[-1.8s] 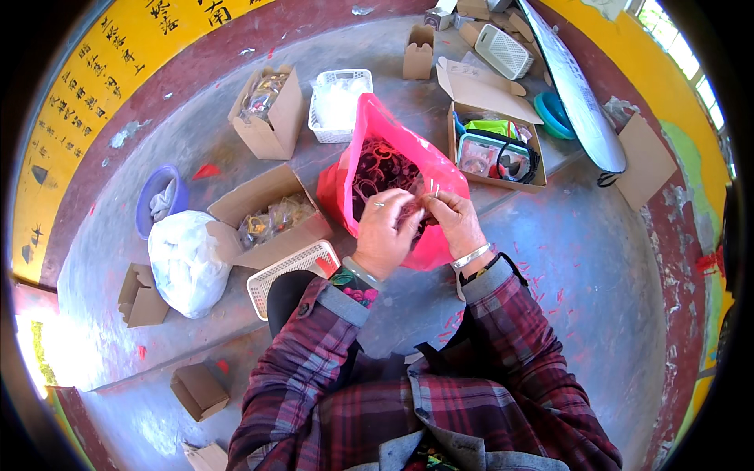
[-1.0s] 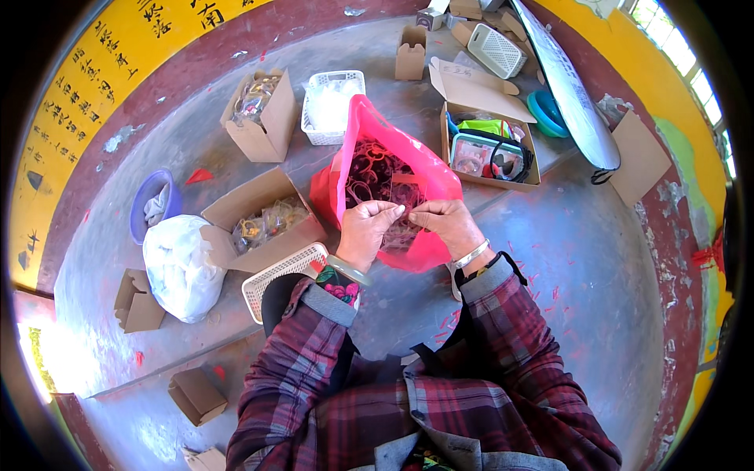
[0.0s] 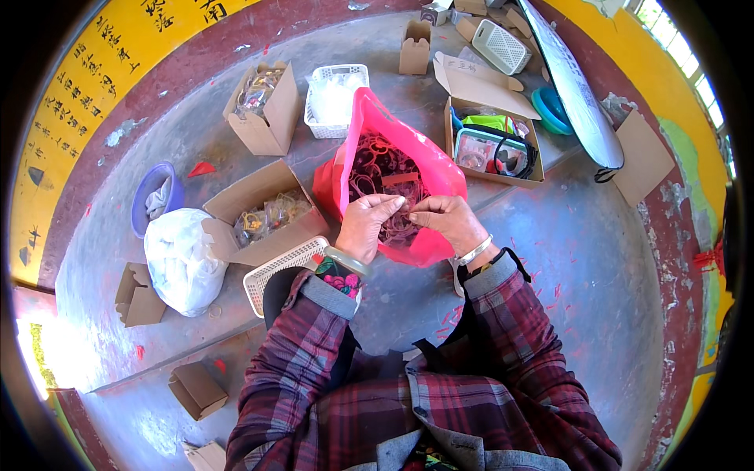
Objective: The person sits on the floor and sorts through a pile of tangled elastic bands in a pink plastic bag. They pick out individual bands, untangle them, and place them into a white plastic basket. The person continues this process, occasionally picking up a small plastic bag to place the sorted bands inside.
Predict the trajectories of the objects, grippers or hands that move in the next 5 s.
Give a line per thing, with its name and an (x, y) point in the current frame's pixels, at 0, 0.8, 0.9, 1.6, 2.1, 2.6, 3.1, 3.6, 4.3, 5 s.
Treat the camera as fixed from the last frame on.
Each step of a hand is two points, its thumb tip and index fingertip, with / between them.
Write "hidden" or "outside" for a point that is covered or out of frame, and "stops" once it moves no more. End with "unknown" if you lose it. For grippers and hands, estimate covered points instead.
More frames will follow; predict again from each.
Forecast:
small clear plastic bag: (401, 203) (408, 212) (409, 215) (407, 219) (400, 205) (405, 205) (407, 208) (404, 206) (412, 202) (394, 200)
left hand: (396, 200)/(402, 199) (406, 209)/(404, 209) (405, 211)/(403, 210) (402, 216)/(398, 212) (400, 203)/(399, 203) (403, 206)/(404, 203) (402, 207)/(404, 205) (395, 200)/(393, 192) (409, 214)/(414, 191) (392, 197)/(402, 195)
right hand: (415, 216)/(411, 215) (435, 199)/(435, 190) (431, 202)/(431, 192) (420, 212)/(421, 205) (415, 205)/(412, 198) (414, 212)/(420, 210) (422, 209)/(421, 209) (419, 214)/(418, 212) (425, 212)/(426, 208) (431, 201)/(431, 190)

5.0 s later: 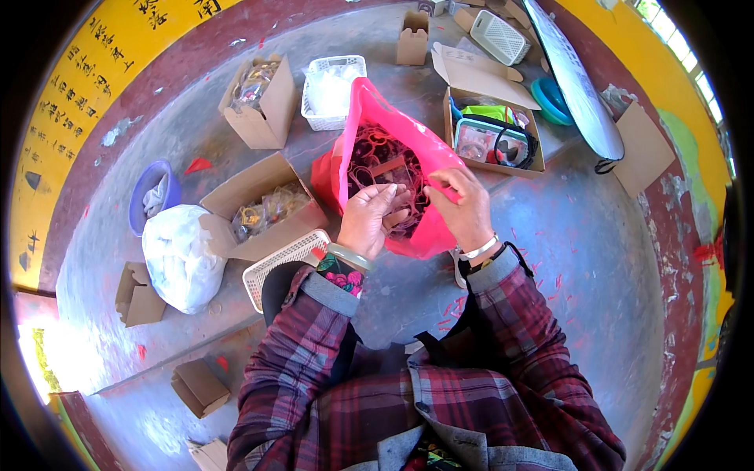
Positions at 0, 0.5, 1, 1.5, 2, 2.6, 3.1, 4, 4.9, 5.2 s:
small clear plastic bag: (395, 192) (410, 198) (412, 212) (412, 213) (411, 218) (411, 220) (412, 220) (411, 210) (409, 216) (408, 216)
left hand: (392, 188)/(402, 186) (409, 206)/(419, 193) (412, 211)/(421, 202) (413, 215)/(422, 204) (412, 213)/(422, 204) (411, 217)/(419, 206) (414, 223)/(421, 206) (409, 222)/(413, 193) (420, 231)/(414, 220) (420, 229)/(410, 222)
right hand: (432, 192)/(433, 181) (425, 201)/(422, 187) (423, 207)/(424, 203) (422, 205)/(424, 202) (420, 210)/(418, 206) (421, 215)/(420, 213) (424, 221)/(421, 219) (427, 221)/(429, 221) (421, 226)/(421, 224) (421, 230)/(414, 223)

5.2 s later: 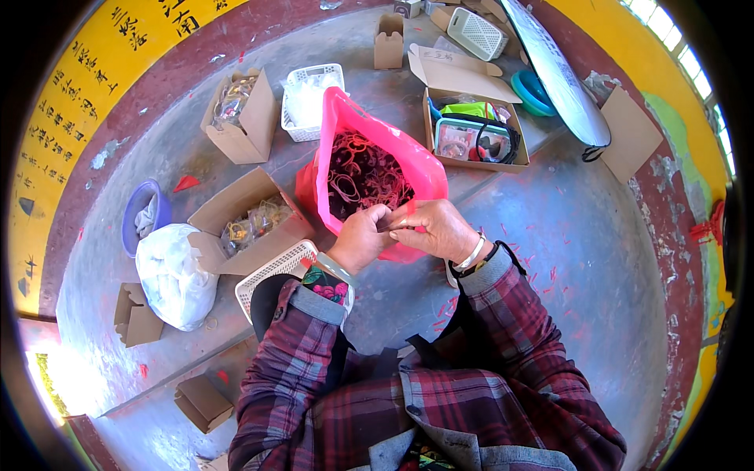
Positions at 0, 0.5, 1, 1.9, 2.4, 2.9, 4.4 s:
small clear plastic bag: (388, 221) (392, 220) (391, 222) (362, 207) (343, 192) (345, 193) (336, 190)
left hand: (401, 233)/(391, 227) (399, 229)/(396, 217) (390, 215)/(397, 211) (355, 194)/(365, 191) (335, 187)/(347, 181) (335, 187)/(348, 183) (325, 184)/(338, 179)
right hand: (400, 234)/(393, 228) (408, 218)/(409, 216) (409, 211)/(405, 205) (405, 196)/(398, 173) (378, 191)/(371, 187) (368, 231)/(351, 224) (379, 173)/(369, 158)

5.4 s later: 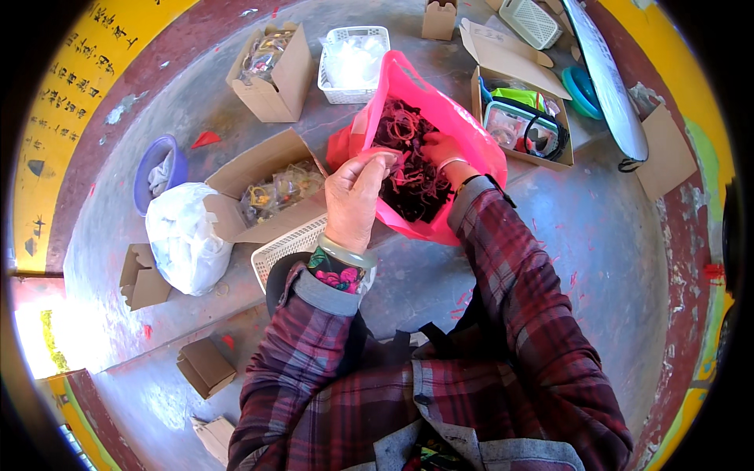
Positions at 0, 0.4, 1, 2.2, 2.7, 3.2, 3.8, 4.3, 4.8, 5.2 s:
small clear plastic bag: (388, 166) (387, 166) (385, 163) (388, 163) (396, 163) (428, 179) (423, 181) (417, 176) (416, 174) (428, 195)
band with blue flower charm and beads: hidden hidden hidden (438, 135) (437, 127) (432, 141) (426, 148) (426, 165) (443, 169) (439, 172)
left hand: (381, 158)/(394, 156) (383, 159)/(397, 157) (377, 155)/(392, 153) (382, 154)/(395, 153) (389, 157)/(402, 156) (425, 175)/(437, 171) (418, 174)/(427, 173) (388, 157)/(405, 159) (389, 157)/(406, 161) (421, 178)/(431, 182)
right hand: (422, 148)/(423, 137) (415, 155)/(418, 143) (424, 149)/(423, 140) (443, 138)/(438, 121) (448, 125)/(441, 118) (428, 139)/(429, 136) (424, 140)/(422, 139) (438, 162)/(430, 158) (458, 164)/(451, 159) (443, 165)/(443, 161)

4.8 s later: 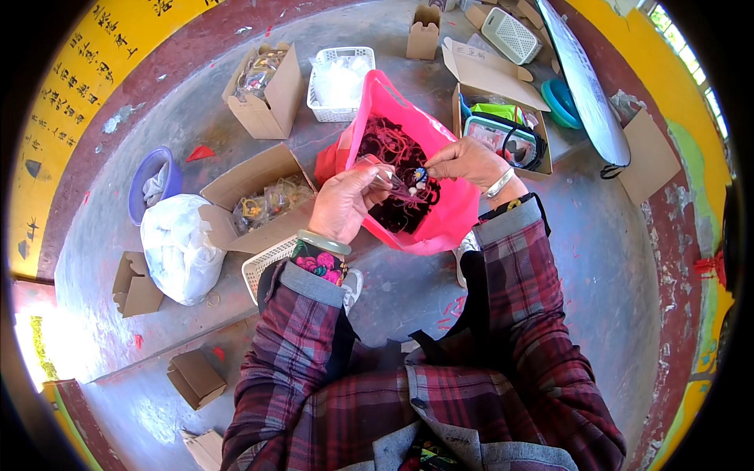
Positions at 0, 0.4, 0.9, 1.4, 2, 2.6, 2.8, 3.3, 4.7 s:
small clear plastic bag: (392, 184) (405, 203) (402, 199) (394, 200) (393, 198) (397, 196) (399, 197) (405, 205) (405, 205)
band with blue flower charm and beads: (418, 179) (415, 182) (430, 167) (434, 167) (405, 170) (402, 179) (404, 182) (410, 188) (420, 181)
left hand: (368, 169)/(383, 172) (398, 188)/(408, 191) (389, 180)/(400, 184) (389, 181)/(398, 185) (390, 184)/(394, 189) (394, 189)/(396, 189) (400, 192)/(403, 189) (411, 197)/(414, 194) (410, 195)/(416, 192)
right hand: (431, 173)/(426, 169) (418, 176)/(418, 172) (438, 155)/(432, 155) (433, 136)/(424, 142) (403, 177)/(399, 170) (409, 179)/(406, 176) (410, 180)/(408, 178) (418, 187)/(413, 186) (433, 178)/(428, 169)

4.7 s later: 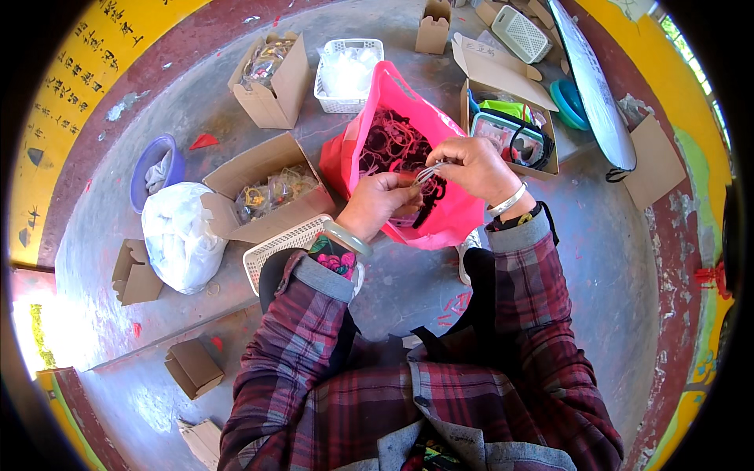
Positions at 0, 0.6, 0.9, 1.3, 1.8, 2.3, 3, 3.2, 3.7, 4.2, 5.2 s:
band with blue flower charm and beads: (426, 174) (426, 187) (426, 190) (421, 187) (417, 184) (418, 187) (414, 192) (412, 194) (410, 192) (412, 196) (410, 200)
left hand: (416, 189)/(421, 186) (419, 197)/(423, 193) (418, 189)/(425, 190) (412, 181)/(422, 187) (408, 179)/(421, 181) (409, 177)/(423, 177) (407, 174)/(423, 178) (407, 173)/(422, 177) (400, 168)/(415, 171) (404, 172)/(418, 175) (403, 174)/(415, 173)
right hand: (440, 172)/(434, 163) (439, 181)/(432, 180) (439, 181)/(425, 177) (428, 180)/(413, 161) (431, 175)/(427, 164) (436, 167)/(435, 166) (421, 176)/(420, 174) (412, 181)/(417, 182) (416, 170)/(415, 169) (411, 180)/(416, 175) (408, 186)/(416, 180)

